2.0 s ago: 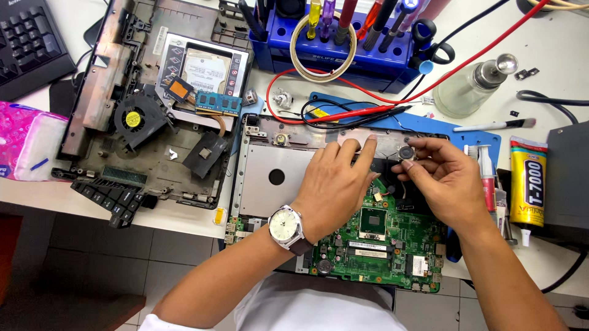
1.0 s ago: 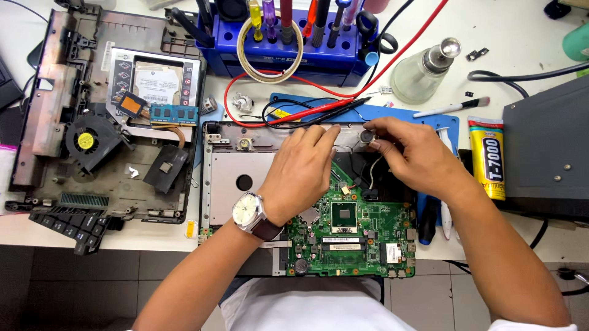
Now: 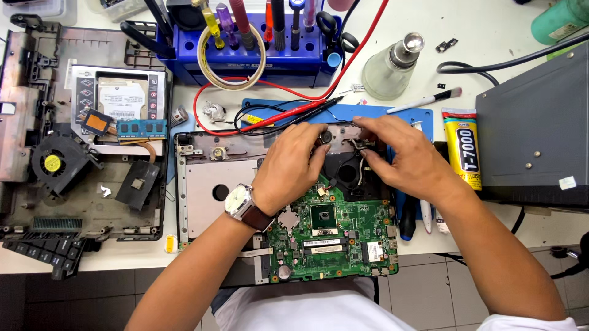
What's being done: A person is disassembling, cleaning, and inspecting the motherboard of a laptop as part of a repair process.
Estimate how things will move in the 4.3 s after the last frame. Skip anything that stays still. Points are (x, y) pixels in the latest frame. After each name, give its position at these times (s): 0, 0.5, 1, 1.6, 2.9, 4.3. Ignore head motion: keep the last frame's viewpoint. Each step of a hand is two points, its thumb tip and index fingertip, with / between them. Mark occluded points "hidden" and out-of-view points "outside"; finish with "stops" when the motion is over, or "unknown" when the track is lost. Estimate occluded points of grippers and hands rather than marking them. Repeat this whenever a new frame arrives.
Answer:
left hand: (326, 147)/(327, 129) (327, 148)/(331, 128) (327, 147)/(329, 129) (328, 153)/(334, 133) (322, 154)/(325, 135) (243, 210)/(258, 191)
right hand: (365, 151)/(354, 121) (360, 163)/(366, 146) (368, 157)/(371, 150) (353, 163)/(348, 164) (377, 170)/(373, 166) (298, 173)/(294, 155)

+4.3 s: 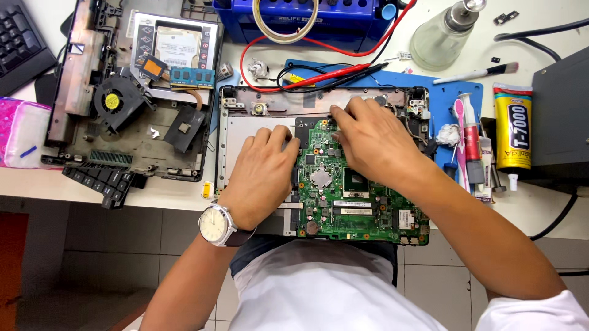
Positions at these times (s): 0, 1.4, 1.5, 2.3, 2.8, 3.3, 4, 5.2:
left hand: (280, 164)/(295, 148) (279, 163)/(298, 145) (282, 166)/(297, 144) (287, 240)/(284, 188) (286, 239)/(284, 187) (213, 203)/(216, 170) (258, 237)/(248, 187) (414, 199)/(432, 176)
right hand: (337, 134)/(334, 116) (335, 120)/(335, 117) (332, 119)/(337, 119) (334, 117)/(337, 118) (332, 117)/(336, 116) (297, 194)/(293, 153) (308, 239)/(283, 185) (439, 191)/(450, 162)

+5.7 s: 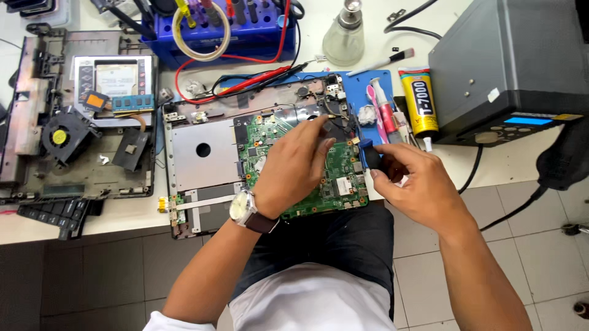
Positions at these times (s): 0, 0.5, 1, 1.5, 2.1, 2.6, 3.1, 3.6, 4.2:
black and blue screwdriver: (370, 155) (346, 157) (330, 143) (282, 142) (279, 142) (242, 159) (181, 199) (186, 171) (185, 165)
left hand: (330, 141)/(328, 119) (306, 140)/(309, 137) (289, 161)/(284, 149) (252, 168)/(250, 163) (258, 176)/(248, 166) (189, 200)/(194, 188) (195, 241)/(180, 195) (193, 236)/(171, 212) (177, 211)/(169, 211)
right hand: (375, 171)/(373, 149) (357, 165)/(340, 148) (344, 130)/(335, 127) (285, 136)/(286, 127) (284, 128)/(285, 126) (231, 153)/(238, 140) (171, 211)/(158, 178) (174, 173)/(169, 146) (174, 170)/(169, 141)

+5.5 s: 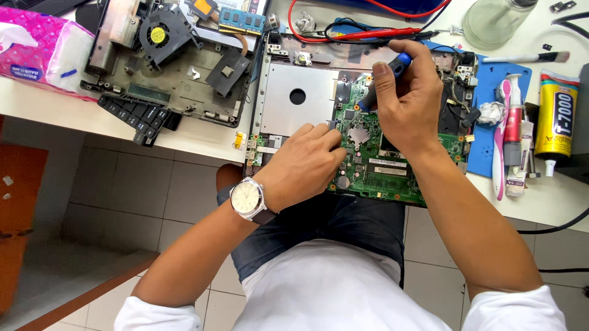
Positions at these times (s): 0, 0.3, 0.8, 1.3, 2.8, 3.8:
black and blue screwdriver: (377, 88) (383, 89) (394, 100) (387, 92) (392, 116) (391, 113)
left hand: (334, 158)/(328, 166) (340, 159)/(330, 162) (338, 166)/(331, 158) (329, 150)/(332, 143) (336, 165)/(336, 161) (332, 159)/(335, 153)
right hand: (377, 65)/(388, 49) (388, 58)/(393, 47) (392, 66)/(384, 54) (370, 76)/(371, 60) (371, 105)/(373, 94) (370, 102)/(370, 91)

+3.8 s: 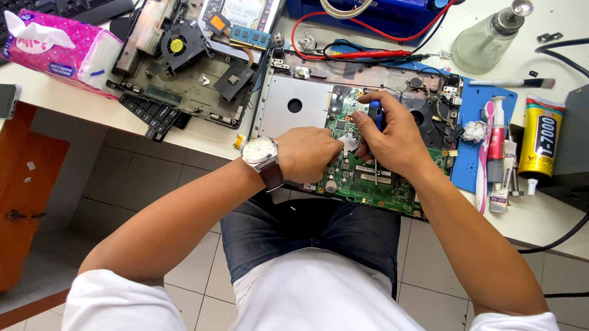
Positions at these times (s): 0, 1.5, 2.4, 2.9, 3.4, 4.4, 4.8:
black and blue screwdriver: (375, 124) (375, 123) (375, 123) (285, 135) (257, 121) (288, 129) (285, 153)
white ribbon cable: hidden hidden (291, 114) (247, 140) (209, 120) (234, 138) (187, 139)
left hand: (323, 165)/(326, 159) (324, 165)/(323, 163) (296, 116)/(300, 102) (247, 128)/(257, 113) (201, 143)/(191, 117) (240, 165)/(257, 145) (245, 174)/(253, 143)
right hand: (356, 113)/(358, 104) (354, 115)/(358, 103) (354, 118)/(355, 105) (274, 148)/(261, 134) (246, 138)/(242, 133) (280, 144)/(290, 134) (275, 187)/(288, 141)

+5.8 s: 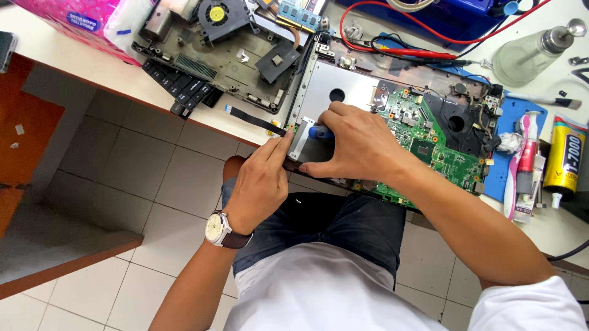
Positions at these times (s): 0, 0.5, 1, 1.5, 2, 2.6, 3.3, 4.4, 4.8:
black and blue screwdriver: (320, 132) (383, 85) (296, 47) (243, 61) (403, 79) (455, 152) (466, 142) (520, 121) (508, 151)
gray SSD in metal bracket: (318, 147) (360, 93) (282, 57) (245, 64) (252, 65) stops
white ribbon cable: (254, 120) (322, 136) (338, 149) (358, 156) stops
left hand: (277, 164)/(295, 131) (314, 164)/(321, 143) (327, 154)/(323, 138) (327, 142)/(321, 142) (364, 143)/(363, 121) (368, 146)/(370, 123) (369, 144)/(375, 125) (382, 121)/(389, 117) (379, 123)/(380, 118)
right hand: (305, 170)/(323, 130) (347, 116)/(366, 76) (272, 80)/(292, 42) (234, 90)/(255, 52) (387, 92)/(384, 68) (450, 158)/(447, 140) (454, 149)/(457, 133) (504, 129)/(505, 133) (494, 157)/(497, 163)

